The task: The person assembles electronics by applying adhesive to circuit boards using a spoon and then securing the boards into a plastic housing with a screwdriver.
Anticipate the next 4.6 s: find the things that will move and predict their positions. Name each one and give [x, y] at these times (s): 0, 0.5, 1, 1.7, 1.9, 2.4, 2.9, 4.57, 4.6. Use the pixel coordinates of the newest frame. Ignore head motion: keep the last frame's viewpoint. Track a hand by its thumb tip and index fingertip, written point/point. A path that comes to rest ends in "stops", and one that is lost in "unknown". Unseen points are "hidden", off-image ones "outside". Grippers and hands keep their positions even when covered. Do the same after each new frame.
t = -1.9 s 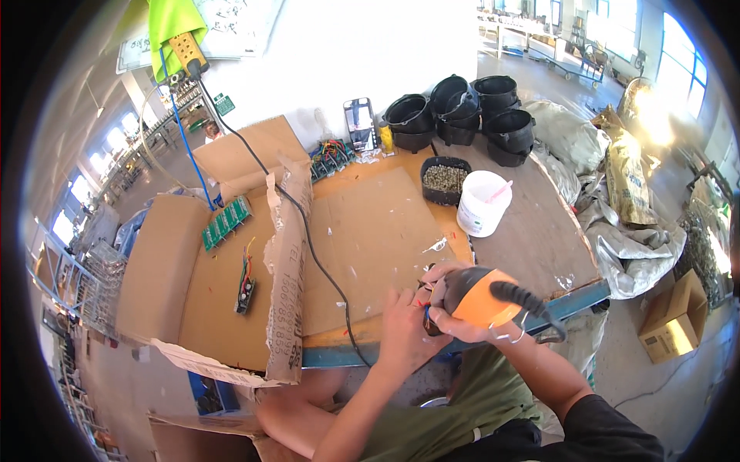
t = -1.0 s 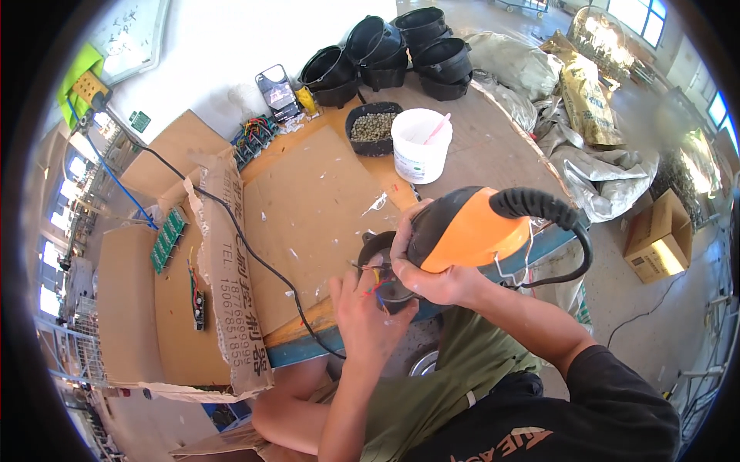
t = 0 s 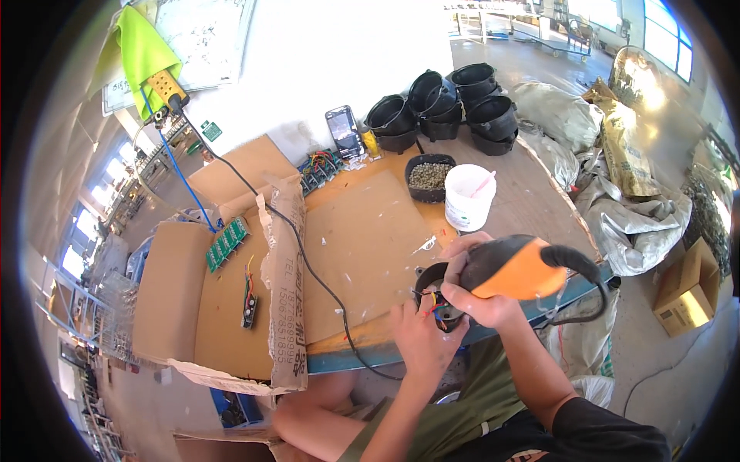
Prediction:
orange and black electric screwdriver: [509, 269] [577, 306] [558, 322] [559, 320] [561, 337] [565, 314] [565, 260] [455, 247] [449, 249]
round black plastic housing with wired circuit board: [439, 297] [445, 293] [445, 293] [445, 293] [445, 293] [445, 293] [445, 293] [434, 326] [434, 329]
small metal screw: hidden hidden hidden [442, 368] [439, 369] [453, 351] [453, 280] hidden hidden
left hand: [460, 323]/[432, 290] [416, 388]/[411, 381] [428, 371]/[434, 365] [431, 372]/[438, 366] [426, 372]/[436, 366] [439, 372]/[422, 342] [467, 331]/[418, 307] [466, 322]/[439, 299] [464, 323]/[439, 300]
right hand: [445, 288]/[452, 250] [528, 330]/[538, 290] [502, 351]/[515, 311] [510, 349]/[520, 310] [523, 360]/[534, 320] [567, 321]/[570, 287] [560, 264]/[566, 227] [409, 293]/[402, 254] [406, 298]/[397, 255]

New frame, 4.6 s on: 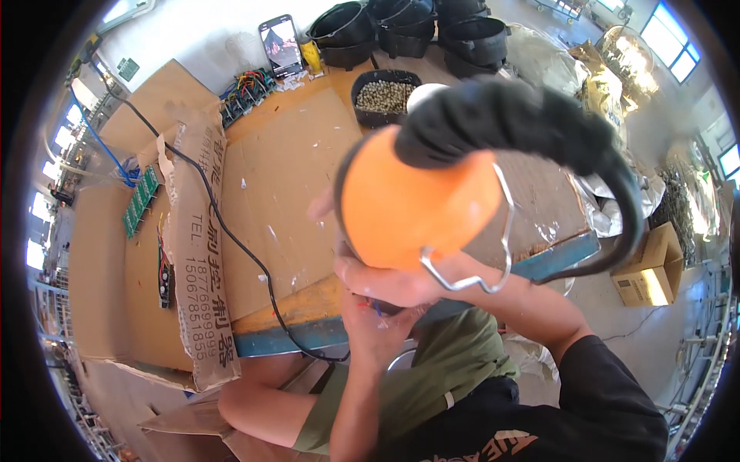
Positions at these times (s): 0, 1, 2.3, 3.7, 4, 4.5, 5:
orange and black electric screwdriver: [410, 202] [388, 218] [388, 210] [419, 212] [572, 230] [551, 235] [525, 253]
round black plastic housing with wired circuit board: [385, 304] hidden hidden [411, 281] [412, 267] [406, 267] [402, 264]
right hand: [345, 276]/[330, 209] [355, 281]/[346, 222] [355, 272]/[346, 223] [364, 275]/[345, 222] [454, 272]/[462, 202] [456, 272]/[467, 209] [434, 283]/[433, 234]

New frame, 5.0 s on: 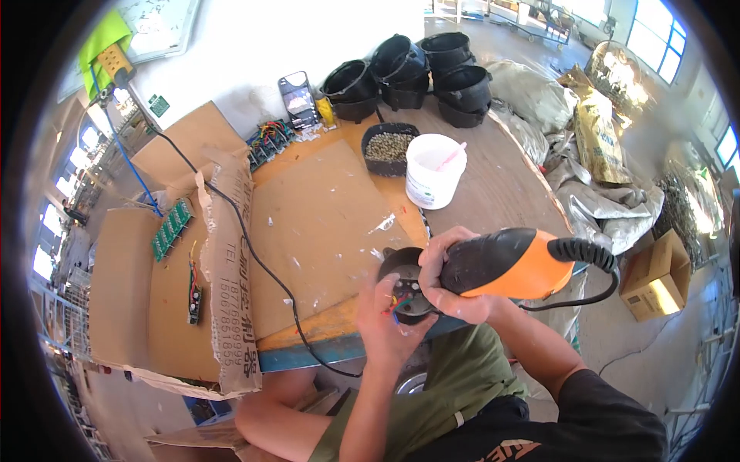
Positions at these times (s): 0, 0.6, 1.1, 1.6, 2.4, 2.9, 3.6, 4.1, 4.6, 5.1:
orange and black electric screwdriver: [503, 263] [510, 247] [495, 242] [477, 239] [474, 249] stops
round black plastic housing with wired circuit board: [408, 286] [415, 284] [236, 453] hidden hidden hidden hidden hidden hidden hidden
left hand: [433, 312]/[400, 276] [433, 310]/[395, 268] [257, 461]/outside outside outside [285, 451]/[275, 451] outside outside outside outside
right hand: [432, 295]/[429, 255] [437, 301]/[435, 245] [507, 218]/[469, 235] [478, 214]/[447, 236] [414, 265]/[404, 272] [426, 273]/[414, 283] [390, 318]/[397, 324] [403, 315]/[411, 284] [412, 325]/[421, 292] [404, 330]/[416, 297]

